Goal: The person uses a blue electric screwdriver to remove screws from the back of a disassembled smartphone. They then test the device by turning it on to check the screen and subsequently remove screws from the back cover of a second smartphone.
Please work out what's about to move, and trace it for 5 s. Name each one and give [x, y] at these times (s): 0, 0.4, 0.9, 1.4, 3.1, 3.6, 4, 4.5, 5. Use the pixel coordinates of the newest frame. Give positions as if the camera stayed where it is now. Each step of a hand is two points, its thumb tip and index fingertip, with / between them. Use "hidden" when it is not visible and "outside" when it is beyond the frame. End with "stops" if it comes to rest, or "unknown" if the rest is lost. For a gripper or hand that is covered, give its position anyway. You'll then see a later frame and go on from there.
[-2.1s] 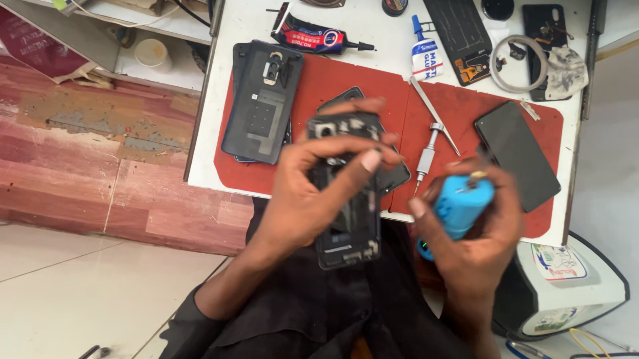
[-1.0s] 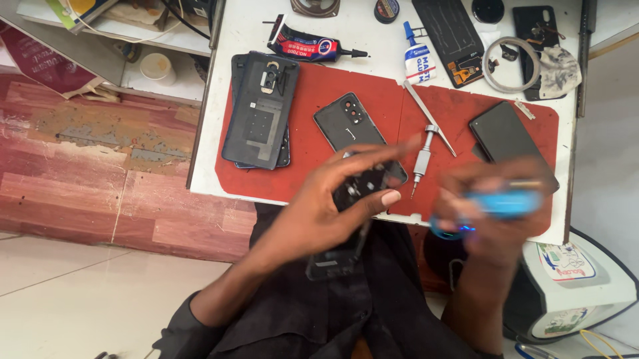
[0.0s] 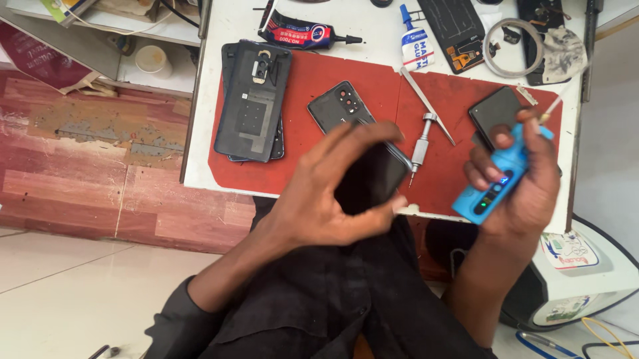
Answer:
black smartphone with exposed back: [370, 183] [343, 164] [321, 138] [301, 130] [299, 140] [335, 151] [340, 145] [381, 165] [373, 170]
blue electric screwdriver: [499, 177] [490, 172] [486, 164] [485, 128] hidden hidden hidden hidden hidden
left hand: [397, 209]/[394, 138] [376, 170]/[349, 96] [357, 143]/[315, 71] [328, 115]/[276, 53] [302, 114]/[270, 59] [362, 148]/[326, 67] [378, 133]/[307, 58] [339, 142]/[355, 75] [331, 144]/[346, 88]
right hand: [544, 129]/[526, 131] [523, 123]/[511, 124] [512, 115]/[508, 113] [469, 112]/[518, 29] outside [397, 196]/[381, 115] [386, 176]/[379, 134] [452, 157]/[367, 150] [460, 169]/[361, 158]

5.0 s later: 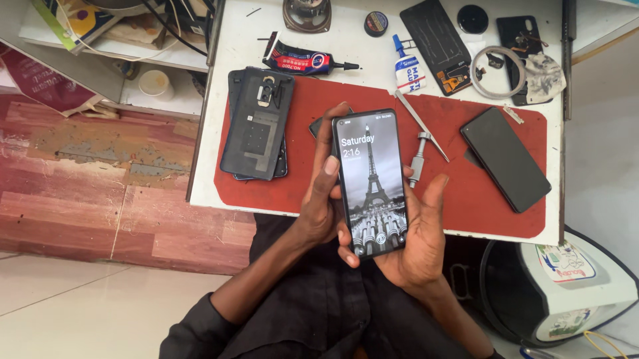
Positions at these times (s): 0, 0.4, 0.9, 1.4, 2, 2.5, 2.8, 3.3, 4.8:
left hand: [332, 160]/[344, 109] [329, 158]/[341, 105] [331, 182]/[334, 104] [327, 174]/[336, 103] [327, 172]/[340, 105] [330, 164]/[343, 107] [328, 165]/[345, 107] [329, 163]/[341, 104] [334, 161]/[358, 113]
right hand: [452, 181]/[360, 172] [446, 184]/[355, 169] [441, 186]/[351, 177] [433, 189]/[348, 173] [431, 189]/[349, 176] [428, 185]/[349, 176] [424, 185]/[348, 176] [421, 185]/[347, 176] [412, 174]/[339, 177]

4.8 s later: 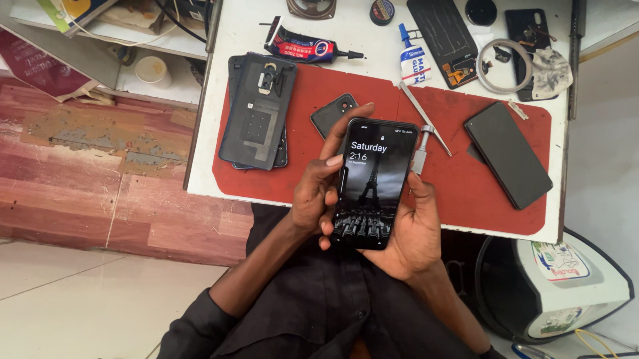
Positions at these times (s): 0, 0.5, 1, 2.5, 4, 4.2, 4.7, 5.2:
black smartphone with exposed back: [373, 184] [377, 151] [281, 130] [352, 136] [347, 140] stops
black phone back cover with camera holes: [349, 135] [349, 135] [349, 135] [422, 123] [327, 147] [315, 142] [290, 111] [278, 112]
left hand: [340, 153]/[365, 104] [372, 188]/[349, 100] [273, 134]/[267, 82] [360, 138]/[318, 83] [285, 120]/[363, 103] [271, 121]/[338, 90] [237, 105]/[301, 64] [242, 110]/[297, 66]
right hand: [419, 169]/[345, 170] [467, 177]/[384, 130] [347, 185]/[378, 134] [427, 141]/[430, 127] [572, 50]/[598, 39] [596, 25]/[607, 23] [383, 235]/[359, 218] [363, 233]/[346, 217]

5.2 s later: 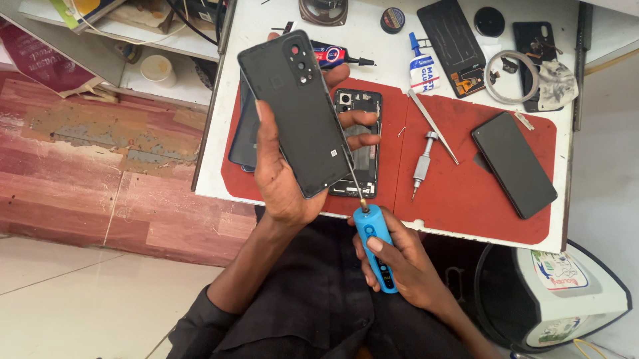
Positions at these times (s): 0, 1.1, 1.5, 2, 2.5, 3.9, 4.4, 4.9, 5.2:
blue electric screwdriver: [377, 248] [379, 252] [383, 250] [376, 248] [375, 248] [380, 242] [381, 242] [381, 242] [396, 239]
black phone back cover with camera holes: [297, 115] [305, 121] [304, 123] [313, 129] [312, 129] [325, 138] [324, 139] [322, 139] [315, 135]
left hand: [258, 112]/[313, 70] [286, 101]/[324, 82] [287, 103]/[332, 87] [295, 106]/[343, 84] [312, 107]/[346, 86] [355, 138]/[364, 118] [356, 151]/[366, 122] [358, 147]/[366, 120] [340, 135]/[356, 112]
right hand: [371, 237]/[353, 220] [370, 240]/[356, 229] [372, 240]/[359, 225] [364, 235]/[351, 222] [364, 234]/[354, 224] [367, 230]/[361, 217] [365, 230]/[361, 218] [368, 233]/[363, 221] [384, 231]/[375, 211]

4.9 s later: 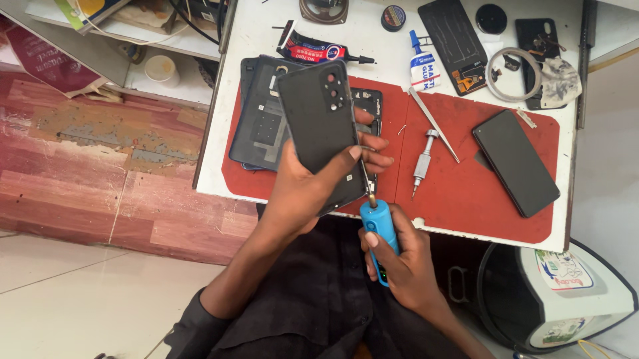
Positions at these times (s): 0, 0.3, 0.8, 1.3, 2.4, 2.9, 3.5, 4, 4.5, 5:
blue electric screwdriver: [381, 241] [396, 238] [387, 238] stops
black phone back cover with camera holes: [323, 137] [315, 133] [323, 137] [332, 141] [338, 142] [350, 150] [349, 150] [350, 150] [344, 145] [346, 146]
left hand: [358, 145]/[367, 117] [340, 133]/[357, 110] [360, 154]/[373, 129] [366, 161]/[376, 141] [367, 160]/[380, 147] [371, 166]/[385, 150] [370, 164]/[384, 149] [370, 164]/[385, 146] stops
right hand: [368, 231]/[363, 220] [384, 230]/[375, 210] [373, 229]/[367, 205] [374, 224]/[368, 210] [374, 223]/[369, 207] stops

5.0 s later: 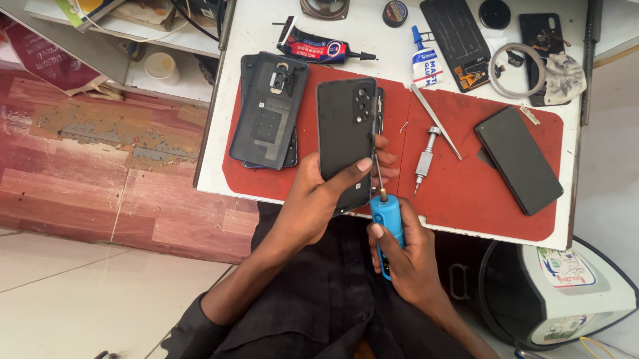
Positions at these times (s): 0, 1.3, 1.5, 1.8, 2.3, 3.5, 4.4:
blue electric screwdriver: [388, 235] [395, 234] [394, 235] [396, 233] [394, 235] [396, 234] [414, 228]
black phone back cover with camera holes: [345, 145] [334, 165] [335, 164] [340, 168] [336, 164] [335, 162] [344, 161]
left hand: [368, 163]/[382, 142] [364, 157]/[372, 141] [365, 156]/[373, 139] [369, 161]/[380, 144] [365, 156]/[375, 140] [366, 158]/[376, 139] [370, 151]/[328, 88]
right hand: [375, 222]/[373, 205] [378, 228]/[375, 212] [377, 228]/[376, 209] [379, 226]/[378, 208] [376, 227]/[375, 208] [379, 227]/[376, 211] [405, 220]/[395, 191]

